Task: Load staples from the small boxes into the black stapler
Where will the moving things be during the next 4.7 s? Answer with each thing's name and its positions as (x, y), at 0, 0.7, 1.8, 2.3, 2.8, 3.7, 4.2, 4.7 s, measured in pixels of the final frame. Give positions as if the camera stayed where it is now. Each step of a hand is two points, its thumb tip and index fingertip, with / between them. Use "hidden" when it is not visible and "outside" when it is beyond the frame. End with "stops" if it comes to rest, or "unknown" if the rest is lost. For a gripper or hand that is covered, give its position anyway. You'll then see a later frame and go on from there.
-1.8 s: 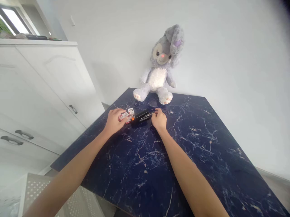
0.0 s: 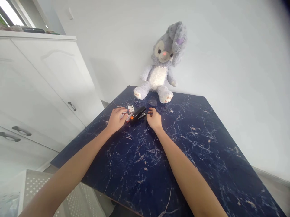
black stapler with orange button: (138, 115) (134, 113) (135, 112) (135, 112) (135, 112) (169, 122) (177, 135) (171, 137)
small red and white staple box: hidden (121, 111) (121, 111) (121, 111) (121, 111) (157, 131) (156, 124) (156, 124)
left hand: (127, 114)/(128, 111) (134, 122)/(133, 109) (154, 152)/(164, 148) (155, 153)/(163, 151) (118, 106)/(118, 103) (161, 113)/(161, 112) (183, 128)/(181, 115) (172, 149)/(178, 123)
right hand: (149, 115)/(149, 109) (140, 122)/(140, 108) (165, 143)/(157, 142) (165, 144)/(159, 143) (165, 145)/(158, 143) (176, 136)/(180, 123) (183, 135)/(181, 123) (177, 140)/(179, 123)

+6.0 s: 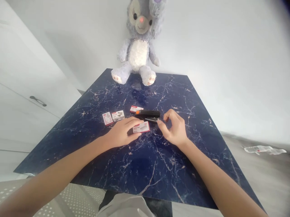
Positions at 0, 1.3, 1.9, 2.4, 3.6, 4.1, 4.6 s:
larger red and white staple box: (141, 127) (133, 119) (135, 122) (137, 123) (137, 118) (144, 126) (143, 125)
left hand: (139, 133)/(145, 123) (127, 114)/(127, 113) (130, 115)/(130, 115) (133, 117)/(133, 117) (131, 117)/(132, 115) (135, 127)/(139, 122) (134, 126)/(139, 121)
right hand: (160, 122)/(163, 121) (151, 128)/(148, 127) (149, 128)/(146, 126) (152, 127)/(147, 124) (160, 119)/(156, 117) (155, 124)/(153, 124) (152, 125)/(152, 125)

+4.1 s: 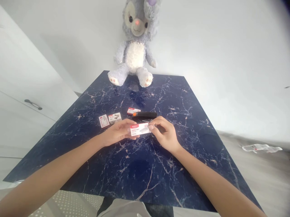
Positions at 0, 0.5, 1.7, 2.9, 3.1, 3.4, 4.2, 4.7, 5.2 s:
larger red and white staple box: (140, 129) (140, 128) (143, 142) stops
silver strip of staples: hidden hidden (166, 110) (158, 120) (157, 120) (158, 120) (157, 120) (158, 119) (160, 115)
left hand: (131, 129)/(136, 124) (130, 128)/(135, 123) (137, 125)/(141, 114) (134, 124)/(137, 113) stops
right hand: (151, 126)/(150, 126) (149, 128)/(149, 127) (165, 112)/(167, 113) (157, 121)/(158, 119) (155, 122)/(157, 120) (160, 122)/(162, 121) (159, 123)/(159, 121) (161, 119)/(160, 120) (164, 116)/(162, 116)

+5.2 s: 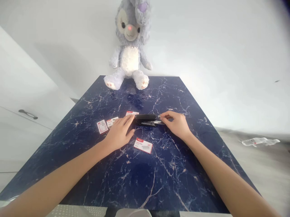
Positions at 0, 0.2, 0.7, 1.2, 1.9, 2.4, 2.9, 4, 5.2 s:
silver strip of staples: (159, 117) (157, 120) (156, 121) (156, 122) (160, 122) hidden hidden (156, 118) (158, 124)
right hand: (163, 118)/(161, 118) (161, 120)/(159, 120) (161, 122)/(159, 125) (160, 123)/(158, 125) (146, 151)/(146, 146) (155, 133)/(156, 125) (155, 129)/(158, 109) (159, 119)/(157, 117) (163, 125)/(160, 125)

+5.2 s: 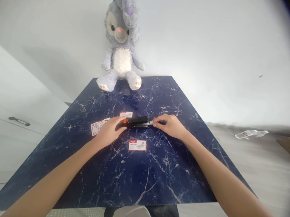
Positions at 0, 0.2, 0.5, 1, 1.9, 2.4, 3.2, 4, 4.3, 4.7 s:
black stapler with orange button: (136, 122) (136, 122) (135, 122) (135, 122) (140, 127) (131, 127) (131, 127) (131, 127) (133, 131) (134, 133)
larger red and white staple box: (137, 145) (137, 145) (137, 145) (137, 145) (141, 150) (141, 158) (127, 147) (128, 150) hidden hidden
small red-bordered staple box: (95, 128) (95, 128) (95, 128) (95, 128) (95, 128) (98, 130) (111, 132) (114, 139) (126, 147) (127, 135)
small white box with dark picture: (104, 123) (104, 123) (104, 123) (104, 123) (104, 123) (106, 126) (118, 139) (117, 126) stops
left hand: (125, 127)/(126, 118) (125, 127)/(126, 118) (125, 127)/(126, 118) (125, 128)/(126, 117) (137, 136)/(140, 128) (103, 138)/(107, 121) (110, 137)/(115, 126) (112, 151)/(118, 132) (125, 162)/(130, 138) (131, 147)/(131, 121)
right hand: (155, 124)/(153, 124) (155, 124)/(152, 124) (154, 125)/(152, 124) (154, 124)/(157, 111) (147, 160)/(151, 153) (144, 173)/(141, 165) (122, 156)/(126, 145) (120, 162)/(125, 148) (139, 127)/(140, 119) (135, 137)/(135, 122)

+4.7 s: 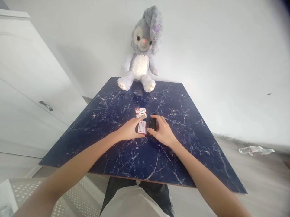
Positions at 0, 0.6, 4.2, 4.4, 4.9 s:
left hand: (145, 137)/(146, 116) (135, 115)/(142, 110) (147, 139)/(146, 134) (139, 115)/(143, 111) (143, 132)/(147, 116)
right hand: (149, 129)/(150, 117) (156, 120)/(153, 117) stops

